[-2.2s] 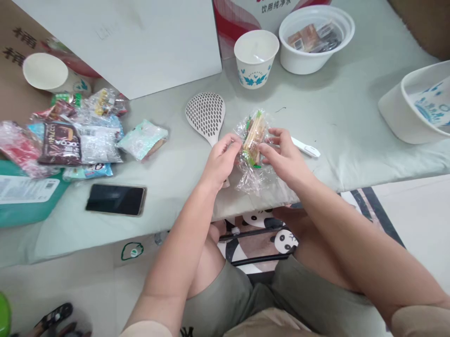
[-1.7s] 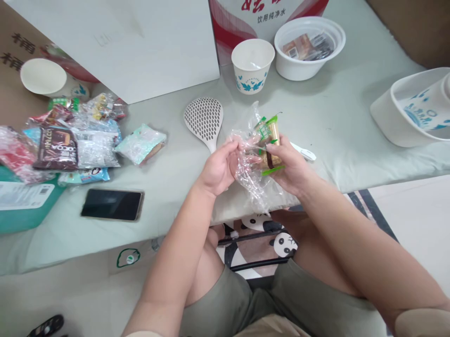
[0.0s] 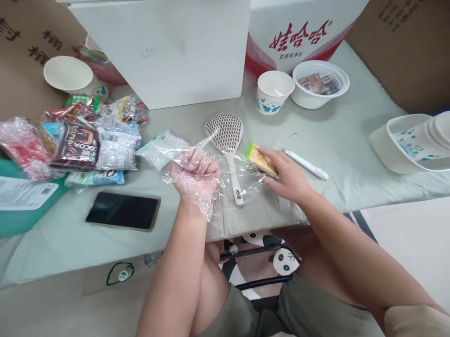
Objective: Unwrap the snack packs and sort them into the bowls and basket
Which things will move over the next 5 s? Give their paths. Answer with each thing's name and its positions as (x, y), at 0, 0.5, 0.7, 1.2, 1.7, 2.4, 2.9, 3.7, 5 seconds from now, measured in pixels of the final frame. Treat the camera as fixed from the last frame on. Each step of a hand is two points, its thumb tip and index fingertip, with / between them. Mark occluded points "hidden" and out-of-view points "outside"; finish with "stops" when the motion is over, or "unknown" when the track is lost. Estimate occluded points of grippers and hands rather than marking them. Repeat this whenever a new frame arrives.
yellow snack pack with green edges: (260, 160) (323, 69) (324, 81) stops
clear plastic wrap: (211, 178) (226, 172) (230, 173) (248, 203) (258, 172) (255, 178) (257, 188) (257, 184) (254, 169)
left hand: (187, 151)/(185, 167) (204, 141)/(203, 161) (209, 140)/(207, 158) (241, 164)/(251, 172) (235, 153)/(229, 153) (215, 174)/(219, 164) (224, 150)/(222, 162) (212, 148)/(213, 161) (220, 165)/(207, 150)
right hand: (263, 174)/(255, 150) (313, 86)/(325, 55) (310, 109)/(314, 93) (266, 183)/(263, 177) (286, 161)/(285, 165) (291, 165)/(309, 133) (293, 157)/(294, 158) (308, 143)/(303, 154) (299, 160)/(305, 138)

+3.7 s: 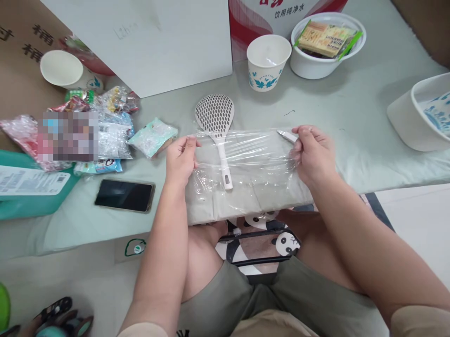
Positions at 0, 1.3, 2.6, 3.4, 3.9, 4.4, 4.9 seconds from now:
clear plastic wrap: (243, 168) (239, 154) (255, 170) (247, 155) (244, 156) (243, 154) (239, 156)
left hand: (194, 133)/(197, 147) (202, 151)/(190, 135) (205, 138)/(198, 144) (192, 134)/(195, 151) (206, 147)/(199, 141) (201, 150)/(198, 147) (203, 142)/(196, 134)
right hand: (297, 121)/(295, 133) (288, 142)/(297, 115) (289, 154)/(297, 155) (318, 128)/(295, 148) (279, 156)/(290, 154) (280, 152)/(285, 148) (279, 159)/(279, 157)

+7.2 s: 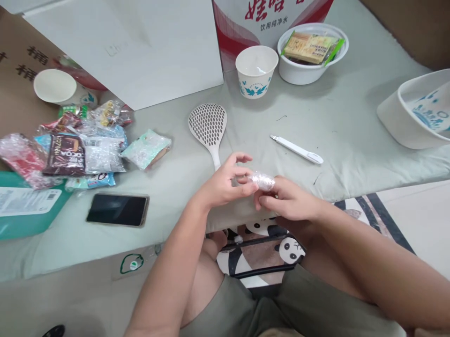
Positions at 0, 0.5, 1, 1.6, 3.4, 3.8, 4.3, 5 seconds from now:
clear plastic wrap: (261, 181) (258, 180) (253, 171) (259, 70) hidden hidden hidden hidden
mint green snack pack: (147, 150) (147, 150) (147, 150) (147, 150) (247, 151) (234, 150) (233, 148) (230, 147)
clear plastic wrap: (147, 150) (147, 150) (147, 150) (147, 150) (247, 151) (234, 150) stops
white utility knife: (297, 150) (297, 150) (297, 150) (297, 150) (297, 150) (287, 146) (264, 158) (246, 185)
left hand: (259, 187)/(252, 190) (265, 190)/(265, 178) (257, 174)/(257, 154) (219, 152)/(220, 150) (246, 178)/(233, 140) (227, 153)/(207, 132) (235, 168)/(230, 148) (225, 159)/(228, 161)
right hand: (263, 203)/(258, 210) (258, 200)/(263, 205) (256, 175)/(251, 171) (261, 74)/(255, 69) (234, 181)/(239, 153) (284, 156)/(285, 143) (260, 155)/(257, 158) (233, 174)/(243, 190)

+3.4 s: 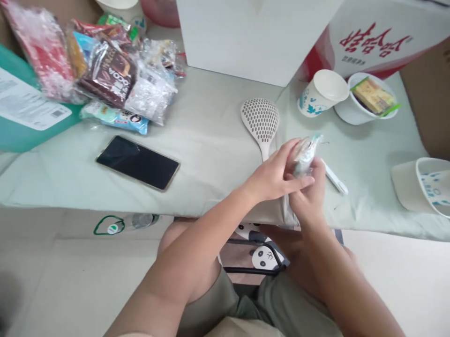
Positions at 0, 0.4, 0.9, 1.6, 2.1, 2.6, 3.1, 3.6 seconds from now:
mint green snack pack: (305, 156) (283, 150) (281, 148) (285, 146) (272, 136) (278, 142) (290, 153) (283, 147)
clear plastic wrap: (305, 156) (283, 150) (281, 148) (284, 148) (272, 137) (277, 144) (289, 157) (280, 157)
white utility knife: (335, 178) (327, 166) (321, 169) (308, 186) (294, 187) (325, 159) (338, 177) (338, 177)
left hand: (310, 180)/(302, 141) (289, 151)/(281, 123) (282, 167)/(290, 147) (290, 155)/(288, 158) (285, 136)/(272, 140) (285, 135)/(277, 143) (303, 159)/(296, 159) (291, 141)/(283, 142)
right hand: (285, 178)/(301, 155) (322, 173)/(326, 163) (322, 165)/(311, 166) (302, 172)/(293, 189) (284, 181)/(283, 198) (322, 168)/(320, 161) (296, 178)/(293, 174) (304, 178)/(298, 180)

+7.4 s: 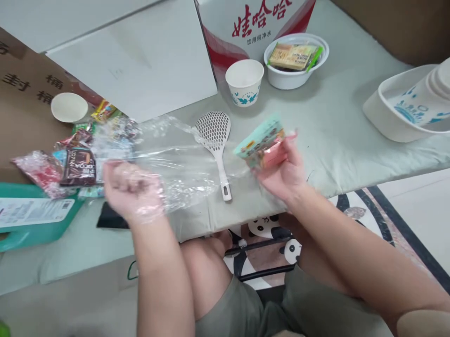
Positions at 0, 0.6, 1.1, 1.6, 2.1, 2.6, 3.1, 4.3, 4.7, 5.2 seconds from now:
yellow snack pack with green edges: (294, 57) (294, 57) (294, 57) (302, 59) (333, 21) (307, 8) (307, 8) hidden hidden hidden
mint green snack pack: (264, 148) (336, 31) (295, 38) (308, 41) outside outside hidden hidden hidden hidden
clear plastic wrap: (169, 168) (217, 155) (213, 150) (216, 151) (210, 152) (210, 157) (214, 190) (240, 155) (228, 145) (216, 161)
white plastic bowl: (295, 65) (295, 65) (295, 65) (300, 66) (333, 31) (317, 30) stops
left hand: (95, 163)/(105, 174) (169, 145)/(171, 146) (166, 142)/(168, 143) (168, 143)/(171, 143) (167, 141)/(169, 141) (163, 148)/(163, 150) (138, 158)/(161, 181) (202, 164)/(197, 143) (146, 149)/(165, 149) (183, 156)/(178, 164)
right hand: (281, 134)/(272, 143) (326, 60)/(344, 23) (309, 40)/(312, 25) (324, 70)/(317, 65) (349, 13)/(342, 27) (289, 83)/(289, 72) (236, 157)/(238, 142) (273, 128)/(279, 141) (276, 134)/(283, 144) (270, 135)/(249, 139)

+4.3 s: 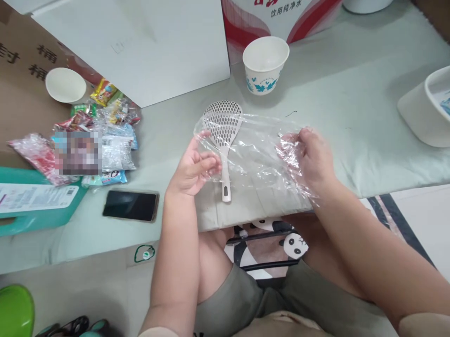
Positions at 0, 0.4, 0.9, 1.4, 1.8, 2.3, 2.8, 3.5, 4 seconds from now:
clear plastic wrap: (257, 152) (244, 140) (231, 158) (228, 164) (235, 144) (238, 149) (240, 155) (245, 172) (240, 162)
left hand: (215, 160)/(209, 135) (152, 139)/(173, 140) (194, 150)/(189, 159) (184, 147)/(181, 156) (188, 140)/(174, 133) (196, 149)/(193, 140) (190, 154)/(184, 166) (218, 167)/(212, 146) (207, 157)/(204, 151)
right hand: (298, 124)/(302, 138) (302, 131)/(306, 143) (299, 134)/(268, 135) (272, 149)/(275, 143) (290, 134)/(295, 123) (283, 150)/(288, 127) (286, 147)/(290, 152) (281, 145)/(290, 147) (273, 154)/(285, 151)

